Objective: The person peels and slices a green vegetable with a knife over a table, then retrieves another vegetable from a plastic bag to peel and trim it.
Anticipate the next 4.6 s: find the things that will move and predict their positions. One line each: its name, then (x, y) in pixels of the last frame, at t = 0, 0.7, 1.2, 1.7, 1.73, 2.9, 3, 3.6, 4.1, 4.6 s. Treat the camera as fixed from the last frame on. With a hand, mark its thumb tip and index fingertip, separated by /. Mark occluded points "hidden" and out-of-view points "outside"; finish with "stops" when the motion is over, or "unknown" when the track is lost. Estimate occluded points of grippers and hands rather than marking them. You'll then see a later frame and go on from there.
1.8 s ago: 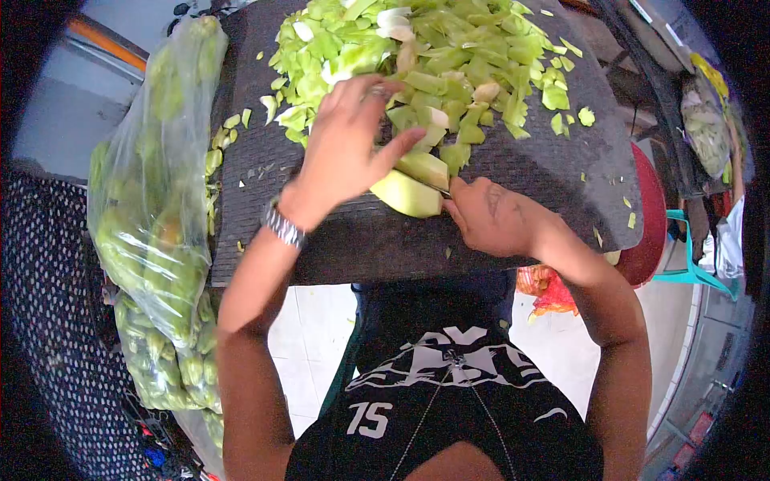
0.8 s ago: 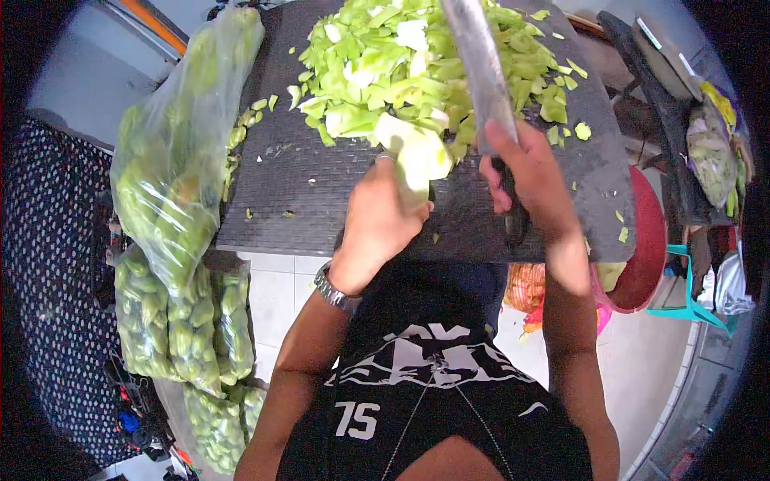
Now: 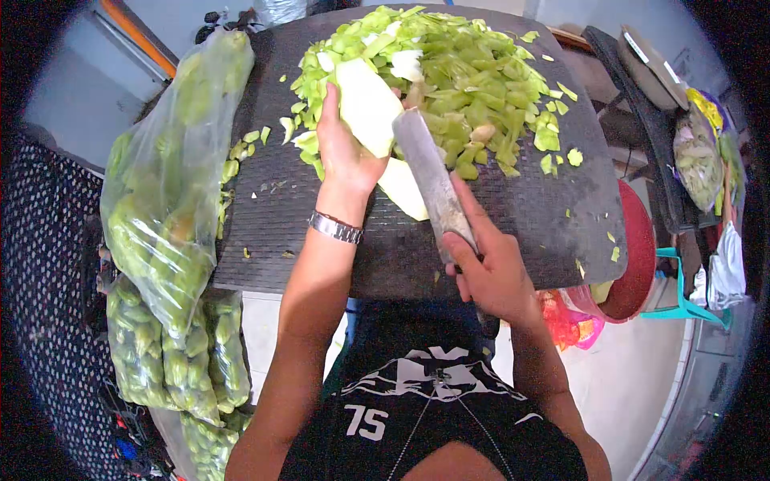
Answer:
large kitchen knife with black handle: (443, 207) (439, 206) (440, 207) (424, 231) (424, 231) (426, 218) (426, 217) (419, 198) (407, 182) (461, 209)
peeled pale green chayote half: (367, 107) (381, 113) (392, 117) (394, 113) (394, 114) (362, 122) (366, 124) (366, 128) (373, 133) (384, 130)
left hand: (331, 86)/(370, 71) (347, 88)/(388, 80) (357, 91)/(399, 89) (355, 93)/(399, 88) (355, 92)/(400, 87) (301, 98)/(370, 81) (304, 98)/(375, 82) (304, 113)/(367, 95) (318, 110)/(370, 98) (349, 94)/(391, 92)
right hand: (451, 238)/(458, 182) (446, 238)/(453, 184) (446, 239)/(452, 185) (435, 256)/(432, 210) (434, 255)/(431, 209) (438, 250)/(445, 209) (438, 246)/(442, 206) (435, 232)/(445, 193) (426, 215)/(428, 184) (472, 230)/(466, 215)

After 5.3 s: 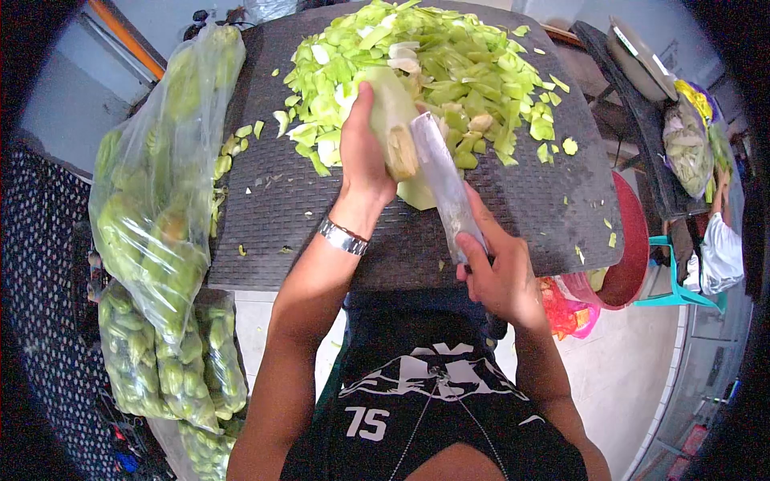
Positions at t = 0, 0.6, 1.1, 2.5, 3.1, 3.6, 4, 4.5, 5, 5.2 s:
large kitchen knife with black handle: (454, 207) (449, 216) (465, 180) (442, 192) (443, 191) (493, 185) (486, 206) (501, 207) (525, 217) (527, 220)
peeled pale green chayote half: (390, 123) (396, 124) (397, 125) (400, 128) (393, 125) (397, 123) (567, 129) (597, 275) stops
peeled pale green chayote half: (419, 190) (419, 190) (419, 190) (419, 190) (419, 190) (419, 190) (419, 190) (419, 190) (459, 154) (440, 170)
left hand: (358, 84)/(404, 85) (369, 86)/(403, 88) (365, 88)/(406, 89) (373, 88)/(413, 87) (363, 83)/(399, 84) (390, 101)/(410, 97) (596, 126)/(593, 131) (462, 130)/(414, 137) (467, 180)/(439, 151) (452, 164)/(436, 141)
right hand: (466, 238)/(467, 190) (458, 247)/(460, 205) (466, 208)/(472, 165) (452, 221)/(451, 183) (463, 210)/(440, 189) (497, 191)/(492, 164) (483, 216)/(480, 199) (505, 209)/(495, 195) (527, 223)/(520, 204) (528, 229)/(521, 208)

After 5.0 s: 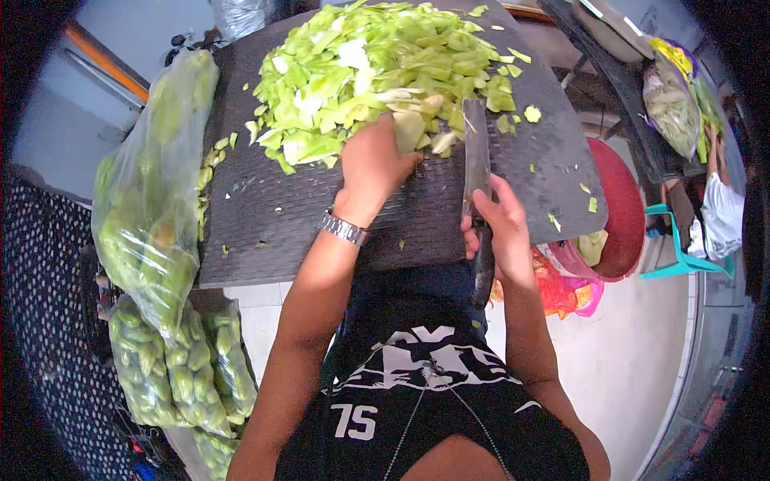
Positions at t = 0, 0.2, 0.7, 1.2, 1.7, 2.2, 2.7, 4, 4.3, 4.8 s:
large kitchen knife with black handle: (478, 186) (478, 189) (414, 194) (405, 201) (404, 201) (403, 215) (419, 207) (392, 190) (381, 206) (378, 194)
peeled pale green chayote half: (403, 135) (387, 152) (341, 120) (333, 124) (348, 130) (346, 129) (352, 134) (323, 127) (321, 128) (330, 132)
left hand: (419, 160)/(388, 135) (398, 145)/(387, 127) (306, 99)/(347, 81) (301, 100)/(337, 87) (322, 105)/(357, 96) (318, 102)/(356, 95) (330, 101)/(363, 98) (288, 110)/(330, 91) (284, 111)/(324, 93) (294, 117)/(331, 97)
right hand: (477, 191)/(473, 174) (477, 196)/(473, 178) (427, 228)/(435, 172) (419, 232)/(422, 178) (413, 241)/(418, 189) (414, 247)/(412, 195) (436, 227)/(422, 180) (418, 242)/(410, 195) (403, 246)/(400, 203) (400, 231)/(401, 191)

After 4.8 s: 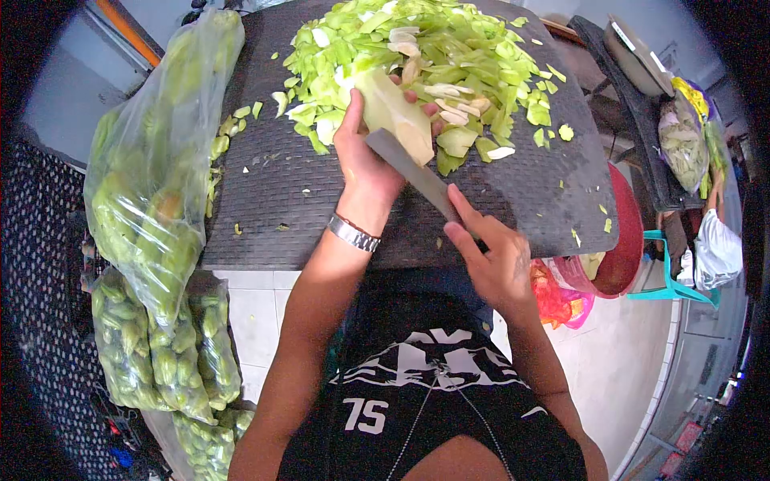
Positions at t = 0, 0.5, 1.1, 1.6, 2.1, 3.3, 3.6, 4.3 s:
large kitchen knife with black handle: (433, 190) (428, 188) (441, 205) (460, 210) (469, 201) (460, 200) (453, 216) (448, 214)
peeled pale green chayote half: (393, 117) (394, 130) (403, 155) (387, 157) (406, 152) (405, 149) (398, 143) (402, 155)
left hand: (351, 93)/(393, 80) (345, 116)/(388, 95) (349, 113)/(390, 114) (332, 118)/(367, 108) (403, 134)/(405, 118) (378, 111)/(407, 102) (367, 106)/(398, 101) (380, 117)/(411, 114)
right hand: (452, 230)/(457, 190) (448, 228)/(454, 189) (467, 243)/(469, 202) (477, 241)/(480, 203) (487, 217)/(465, 221) (474, 237)/(478, 188) (467, 252)/(470, 205) (458, 226)/(442, 199)

